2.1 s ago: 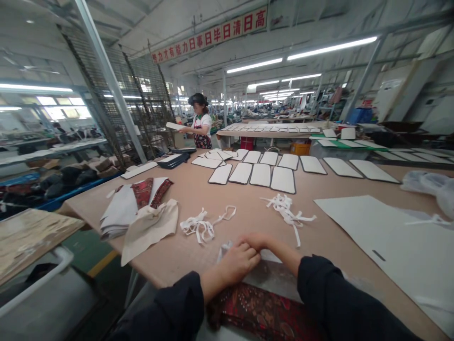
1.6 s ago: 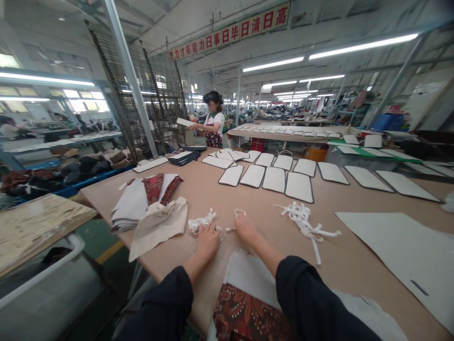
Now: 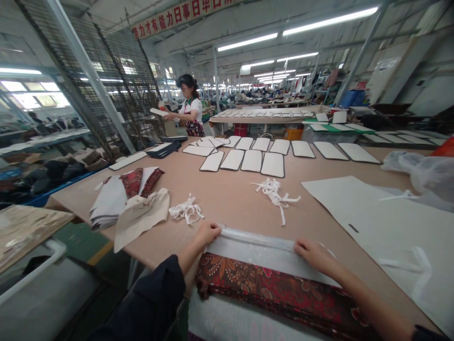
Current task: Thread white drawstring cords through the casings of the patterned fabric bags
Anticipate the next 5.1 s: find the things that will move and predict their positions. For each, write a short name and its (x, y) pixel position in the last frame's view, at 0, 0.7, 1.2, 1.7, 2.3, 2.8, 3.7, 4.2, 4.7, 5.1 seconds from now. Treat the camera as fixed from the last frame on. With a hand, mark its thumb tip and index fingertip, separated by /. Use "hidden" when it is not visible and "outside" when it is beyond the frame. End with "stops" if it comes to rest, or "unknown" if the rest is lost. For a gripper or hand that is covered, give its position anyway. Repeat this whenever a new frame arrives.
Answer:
white cord strip: (258, 239) (257, 237) (264, 235) (267, 235) (257, 231) (258, 231) (267, 233) (261, 232) stops
red patterned fabric panel with white backing: (257, 254) (257, 254) (257, 254) (257, 254) (257, 254) (257, 254) (257, 254) (248, 237) stops
left hand: (221, 229)/(220, 232) (221, 230)/(220, 231) (228, 236)/(237, 230) (239, 236)/(243, 234) (271, 245)/(273, 245) (271, 245)/(273, 245) (226, 233)/(229, 236) (308, 244)/(305, 239) (317, 242)/(315, 243) (316, 244)/(317, 244)
right hand: (296, 246)/(299, 254) (293, 245)/(296, 252) (294, 242)/(296, 248) (294, 242)/(294, 246) (326, 246)/(325, 249) (329, 248)/(326, 248) (329, 254)/(319, 253) (332, 250)/(331, 251) (324, 242)/(323, 236) (320, 236)/(320, 241)

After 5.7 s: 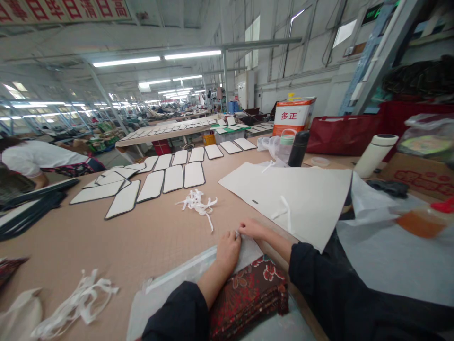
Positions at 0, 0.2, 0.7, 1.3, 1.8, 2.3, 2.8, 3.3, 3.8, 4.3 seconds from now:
red patterned fabric panel with white backing: (195, 271) (194, 271) (193, 272) (187, 279) (171, 290) (174, 307) (153, 325) (141, 336) (144, 340) (132, 339)
left hand: (238, 243)/(239, 240) (238, 243)/(240, 238) (237, 243)/(239, 239) (234, 242)/(234, 240) (227, 252)/(227, 255) (174, 281)/(178, 284) (183, 275)/(186, 273) (181, 282)/(184, 282) (156, 299)/(158, 299) (143, 311)/(146, 307)
right hand: (242, 231)/(242, 233) (243, 231)/(242, 233) (242, 231)/(241, 230) (240, 231)/(237, 232) (239, 247)/(234, 250) (242, 248)/(237, 251) (203, 261)/(202, 262) (196, 275)/(195, 277) unknown

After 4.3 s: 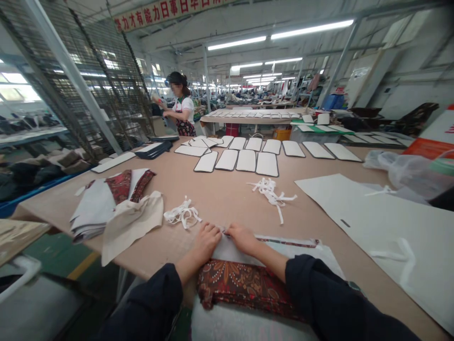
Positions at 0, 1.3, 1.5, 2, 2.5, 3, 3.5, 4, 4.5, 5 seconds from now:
red patterned fabric panel with white backing: (268, 248) (253, 254) (252, 253) (247, 253) (246, 253) (246, 255) (257, 251) (264, 251) (269, 286) (265, 285)
left hand: (221, 238)/(222, 238) (218, 235)/(218, 229) (219, 235)/(220, 236) (219, 235)/(216, 231) (220, 238)/(222, 234) (220, 238)/(222, 236) (219, 234)/(226, 234) (239, 238)/(242, 230) (243, 293)/(243, 296) (260, 250)/(264, 239)
right hand: (230, 235)/(227, 238) (239, 239)/(237, 239) (236, 236)/(232, 234) (225, 230)/(221, 233) (223, 231)/(220, 231) (224, 231)/(223, 234) (263, 245)/(260, 246) (298, 253)/(293, 249) (281, 247)/(276, 244) (277, 249)/(275, 248)

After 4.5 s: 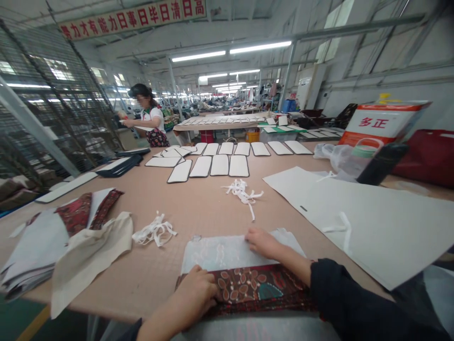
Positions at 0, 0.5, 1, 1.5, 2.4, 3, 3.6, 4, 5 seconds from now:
tangled bunch of white cords: (155, 230) (155, 230) (155, 230) (155, 230) (213, 207) (222, 196) (218, 211) stops
white cord strip: hidden hidden hidden hidden (171, 226) (169, 217) (198, 221) (216, 227) (234, 239)
left hand: (216, 302)/(217, 305) (233, 252)/(237, 241) (217, 250)/(216, 251) (211, 257)/(213, 251) (144, 243)/(148, 244) (163, 212)/(167, 214) (188, 223)/(192, 225) (197, 220)/(198, 224) (205, 244)/(202, 248)
right hand: (252, 245)/(248, 243) (249, 248)/(247, 247) (241, 238)/(240, 238) (211, 247)/(199, 247) (233, 190)/(232, 191) (213, 178)/(211, 175) (208, 218)/(210, 224) (238, 234)/(237, 236) (259, 231)/(259, 230)

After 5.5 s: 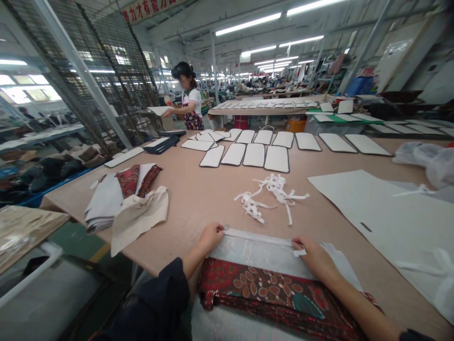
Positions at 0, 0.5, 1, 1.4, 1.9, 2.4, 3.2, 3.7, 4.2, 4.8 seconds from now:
red patterned fabric panel with white backing: (266, 254) (266, 254) (266, 254) (266, 254) (266, 254) (266, 254) (266, 254) (266, 254) (276, 248) (260, 238)
white cord strip: (261, 238) (262, 237) (262, 236) (263, 235) (263, 235) (266, 233) (265, 232) (270, 237) (284, 235) (266, 232)
left hand: (222, 233)/(225, 233) (223, 234)/(224, 228) (225, 233)/(226, 235) (229, 239)/(241, 233) (237, 238)/(242, 236) (276, 248)/(280, 246) (274, 248)/(279, 246) (234, 242)/(239, 241) (266, 239)/(267, 241) (328, 245)/(327, 243)
right hand: (296, 245)/(294, 247) (296, 244)/(294, 246) (298, 243)/(296, 246) (299, 243)/(296, 244) (299, 244)/(296, 245) (327, 245)/(322, 244) (336, 247)/(331, 246) (328, 261)/(315, 255) (343, 258)/(341, 261) (342, 247)/(339, 238)

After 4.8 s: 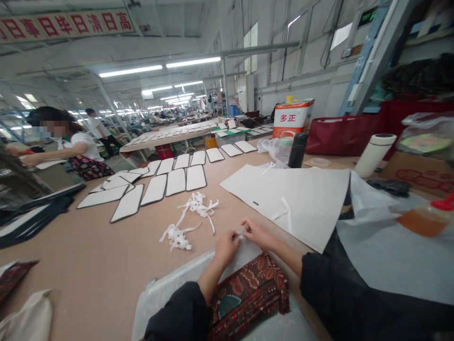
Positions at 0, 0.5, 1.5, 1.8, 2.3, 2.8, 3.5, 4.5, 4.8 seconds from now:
red patterned fabric panel with white backing: (197, 272) (198, 271) (198, 272) (199, 272) (193, 276) (212, 275) (195, 291) (201, 278) (204, 280)
left hand: (239, 241)/(239, 238) (240, 242)/(241, 242) (240, 243)/(241, 241) (239, 242)/(240, 241) (233, 247)/(235, 249) (197, 271)/(199, 274) (160, 299)/(162, 301) (146, 319)/(152, 310) (145, 318)/(152, 310)
right hand: (246, 235)/(243, 230) (245, 234)/(242, 232) (243, 231)/(242, 231) (243, 228)/(240, 230) (241, 243)/(237, 247) (243, 249)/(239, 253) (201, 269)/(200, 276) (157, 305)/(158, 309) (155, 308)/(157, 311)

